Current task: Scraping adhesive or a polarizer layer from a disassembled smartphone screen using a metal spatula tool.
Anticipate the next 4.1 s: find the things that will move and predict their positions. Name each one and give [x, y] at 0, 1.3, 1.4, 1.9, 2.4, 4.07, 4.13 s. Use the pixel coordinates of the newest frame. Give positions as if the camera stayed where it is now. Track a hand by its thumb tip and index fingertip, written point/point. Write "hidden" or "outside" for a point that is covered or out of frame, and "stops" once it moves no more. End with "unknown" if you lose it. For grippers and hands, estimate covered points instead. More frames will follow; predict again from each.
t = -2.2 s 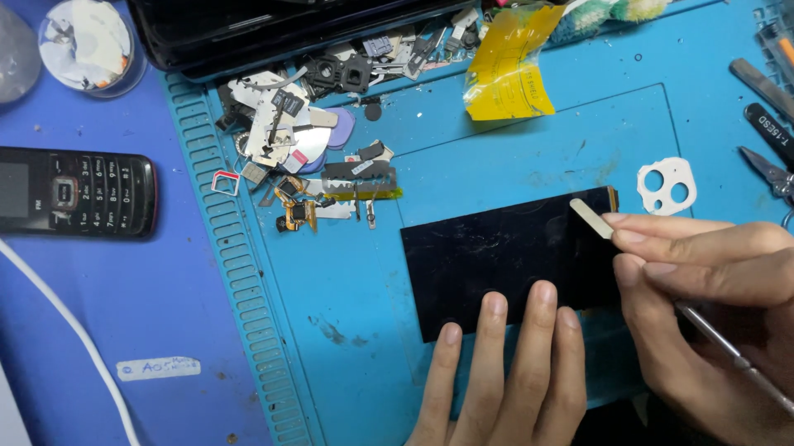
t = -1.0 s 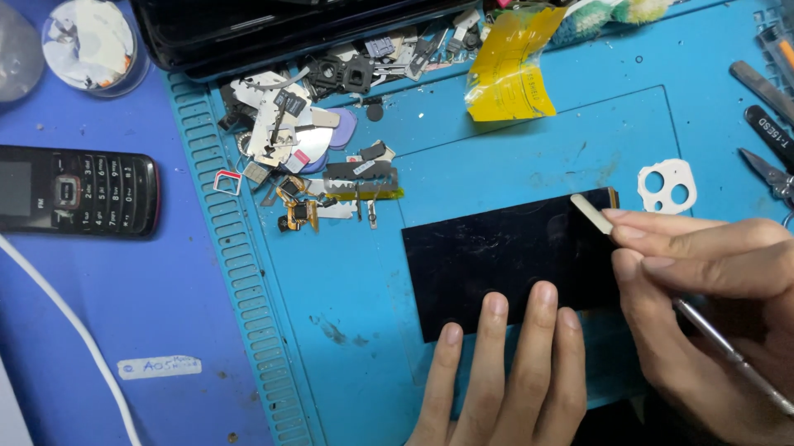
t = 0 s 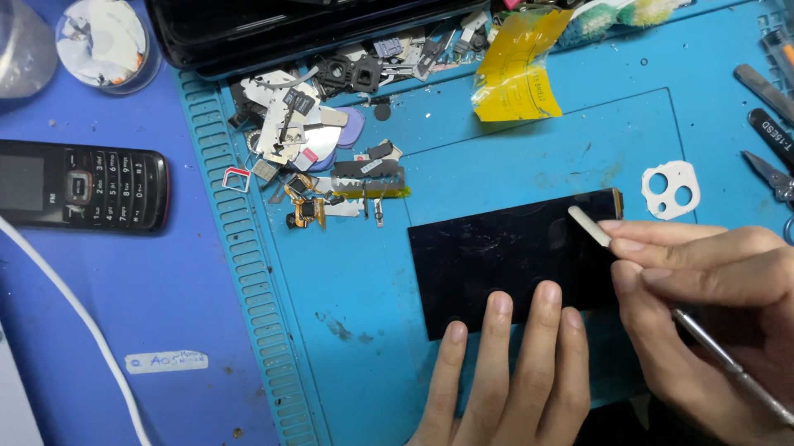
metal spatula tool: [712, 346] [712, 346] [712, 343] [710, 341] [736, 344] [740, 340] [739, 335]
right hand: [623, 277]/[670, 271] [624, 274]/[671, 268] [622, 269]/[672, 266] [623, 277]/[668, 267] [644, 268]/[689, 258] [648, 259]/[669, 259] [647, 253]/[680, 247]

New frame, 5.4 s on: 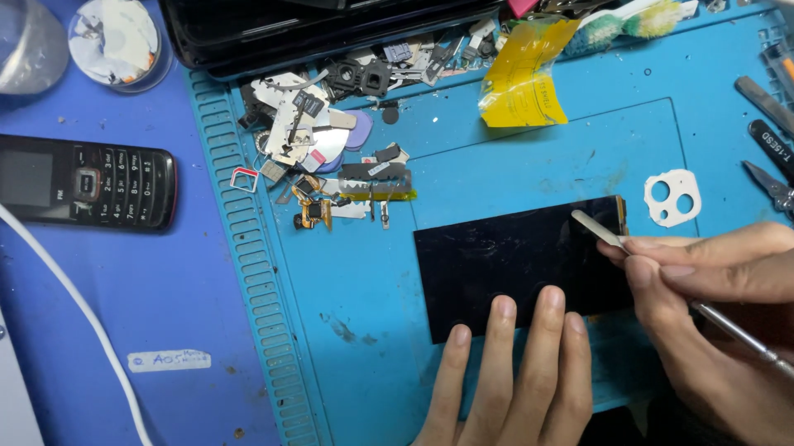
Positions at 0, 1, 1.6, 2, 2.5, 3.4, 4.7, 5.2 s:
metal spatula tool: [728, 327] [710, 337] [775, 216] [744, 219] [736, 214] [727, 210] [717, 225] [718, 227]
right hand: [680, 274]/[633, 255] [620, 275]/[663, 258] [735, 220]/[697, 211] [679, 210]/[710, 189] [681, 209]/[664, 202] [672, 205]/[651, 201] [664, 220]/[692, 198] [661, 222]/[679, 201]

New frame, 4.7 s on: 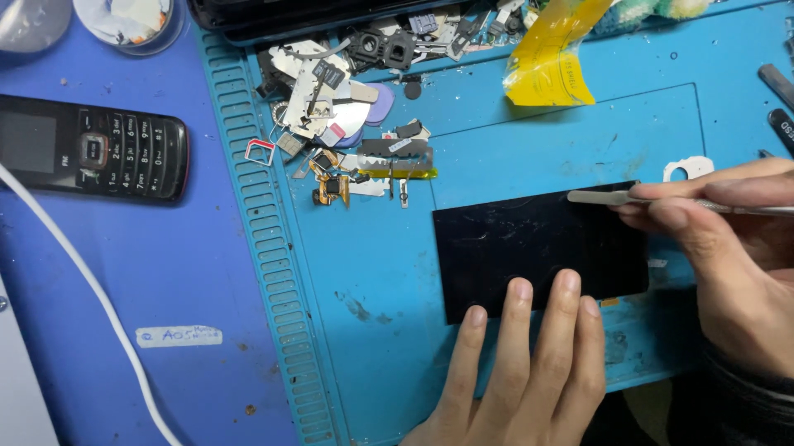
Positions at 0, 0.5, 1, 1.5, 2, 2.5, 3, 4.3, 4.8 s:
metal spatula tool: [737, 208] [738, 211] [734, 210] [728, 207] [717, 214] [727, 219] [724, 214] [710, 221] [709, 223]
right hand: [681, 203]/[712, 180] [677, 205]/[697, 184] [679, 205]/[709, 177] [671, 201]/[695, 179] [658, 203]/[693, 185] [669, 209]/[669, 193] [662, 208]/[661, 192] [646, 218]/[686, 185] [651, 219]/[674, 190]

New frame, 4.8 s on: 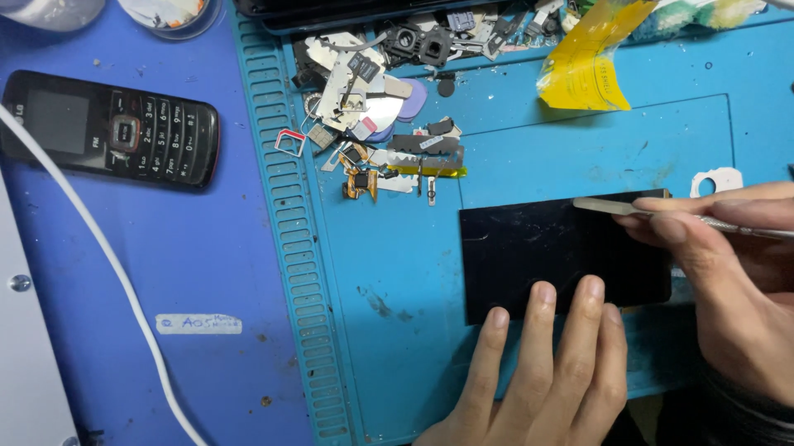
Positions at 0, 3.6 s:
metal spatula tool: [738, 229] outside
right hand: [676, 223]/[702, 194] [712, 217]/outside

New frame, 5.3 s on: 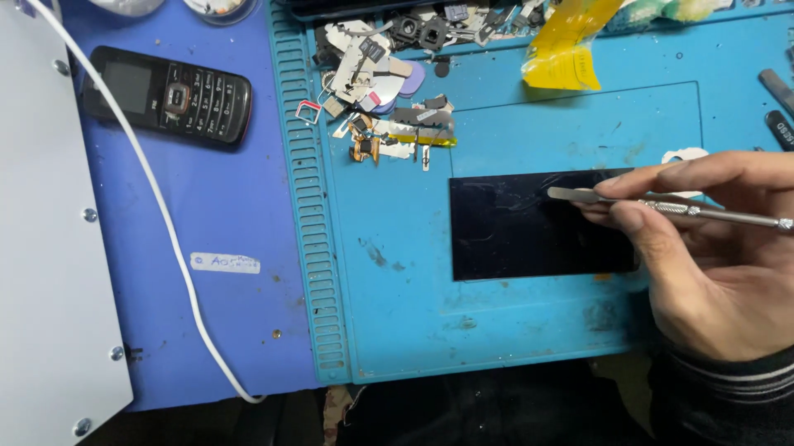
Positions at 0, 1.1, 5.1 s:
metal spatula tool: [713, 213] [678, 195] [728, 209]
left hand: [429, 434]/[408, 418] [539, 320]/[549, 283] unknown
right hand: [629, 202]/[691, 165] [600, 193]/[616, 189] [598, 201]/[638, 207]

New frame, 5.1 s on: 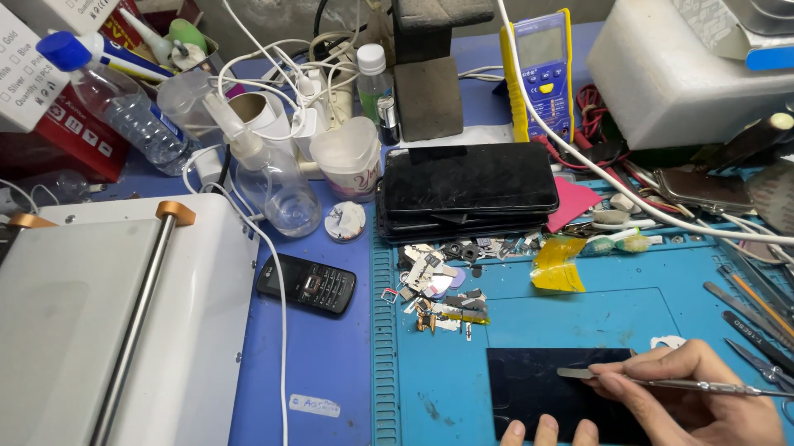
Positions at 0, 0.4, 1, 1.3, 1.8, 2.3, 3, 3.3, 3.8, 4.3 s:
metal spatula tool: [695, 387] [692, 397] [673, 393] [671, 393] [660, 390] [644, 388] [645, 396] [647, 397] [643, 396] [648, 400]
right hand: [610, 382]/[637, 385] [610, 403]/[631, 396] [600, 400]/[631, 393] [612, 395]/[647, 377] [610, 381]/[616, 389] [596, 381]/[602, 387] [608, 392]/[612, 385] [611, 392]/[614, 386] [606, 394]/[610, 384] [611, 396]/[605, 399]

